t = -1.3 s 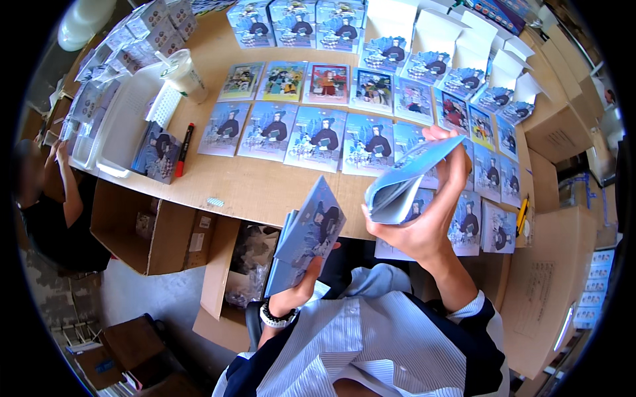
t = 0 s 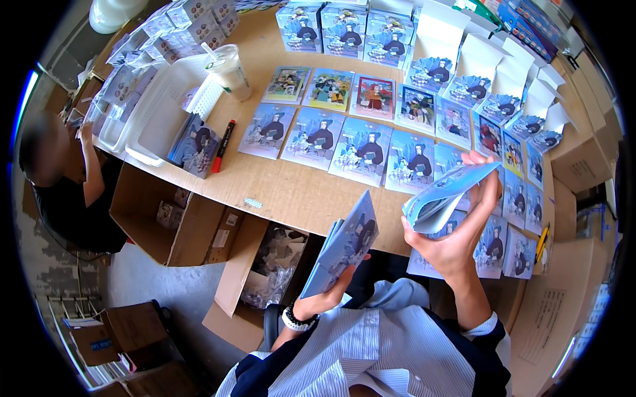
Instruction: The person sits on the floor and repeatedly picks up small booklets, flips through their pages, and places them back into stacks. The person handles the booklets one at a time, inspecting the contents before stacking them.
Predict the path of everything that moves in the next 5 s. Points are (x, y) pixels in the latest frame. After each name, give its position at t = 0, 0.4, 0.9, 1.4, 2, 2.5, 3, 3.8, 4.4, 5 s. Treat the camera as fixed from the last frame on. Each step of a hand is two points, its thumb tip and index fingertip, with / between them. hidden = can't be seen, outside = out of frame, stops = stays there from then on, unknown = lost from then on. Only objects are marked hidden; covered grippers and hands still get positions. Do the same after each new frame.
stack of blue illustrated booklet sleeves: (341, 245) (339, 245) (338, 246) (338, 247) (300, 248) (305, 255) (315, 264) (332, 273) (385, 273) (403, 274)
blue illustrated booklet sleeve: (445, 197) (445, 196) (448, 198) (440, 200) (336, 124) (315, 137) stops
blue illustrated booklet sleeve: hidden hidden hidden hidden hidden (326, 237) (389, 218) (411, 222) (549, 205) (536, 210)
left hand: (351, 272)/(354, 241) (347, 269)/(353, 241) (346, 267)/(348, 241) (346, 269)/(349, 243) (314, 270)/(315, 247) (320, 272)/(323, 252) (341, 272)/(342, 252) (349, 279)/(351, 263) (401, 283)/(400, 245) (413, 288)/(425, 260)
right hand: (398, 222)/(486, 160) (406, 216)/(486, 157) (397, 222)/(494, 158) (398, 219)/(472, 155) (359, 110)/(359, 99) (323, 277)/(340, 194) (361, 255)/(424, 186) (389, 252)/(448, 192) (560, 198)/(569, 184) (483, 249)/(493, 213)

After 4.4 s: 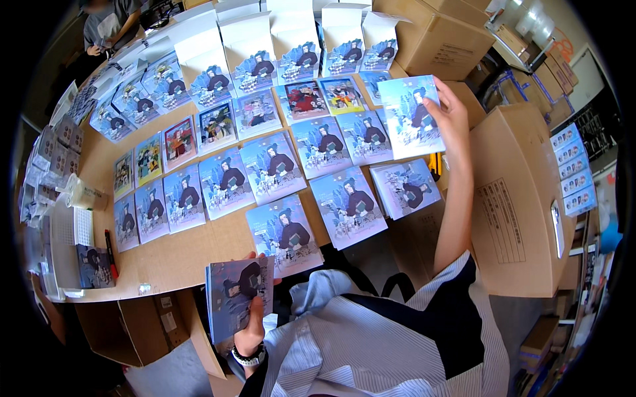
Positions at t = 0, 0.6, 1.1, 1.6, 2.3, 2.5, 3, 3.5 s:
stack of blue illustrated booklet sleeves: (238, 296) (261, 287) (253, 287) (241, 291) (255, 289) (260, 290) (269, 288) (272, 299)
blue illustrated booklet sleeve: (410, 116) (402, 130) stops
blue illustrated booklet sleeve: hidden hidden (264, 278) (266, 269) (326, 134) (315, 147) stops
left hand: (261, 297)/(240, 264) (284, 293)/(277, 264) (287, 291)/(285, 267) (278, 299)/(272, 281) (281, 302)/(271, 268) (291, 303)/(282, 277) (303, 306)/(275, 263) (294, 308)/(277, 265)
right hand: (420, 101)/(426, 79) (326, 221)/(315, 179) (264, 321)/(255, 240) (265, 300)/(275, 231) (341, 117)/(345, 103) (337, 133)/(341, 113) (290, 288)/(262, 253) (287, 283)/(267, 258)

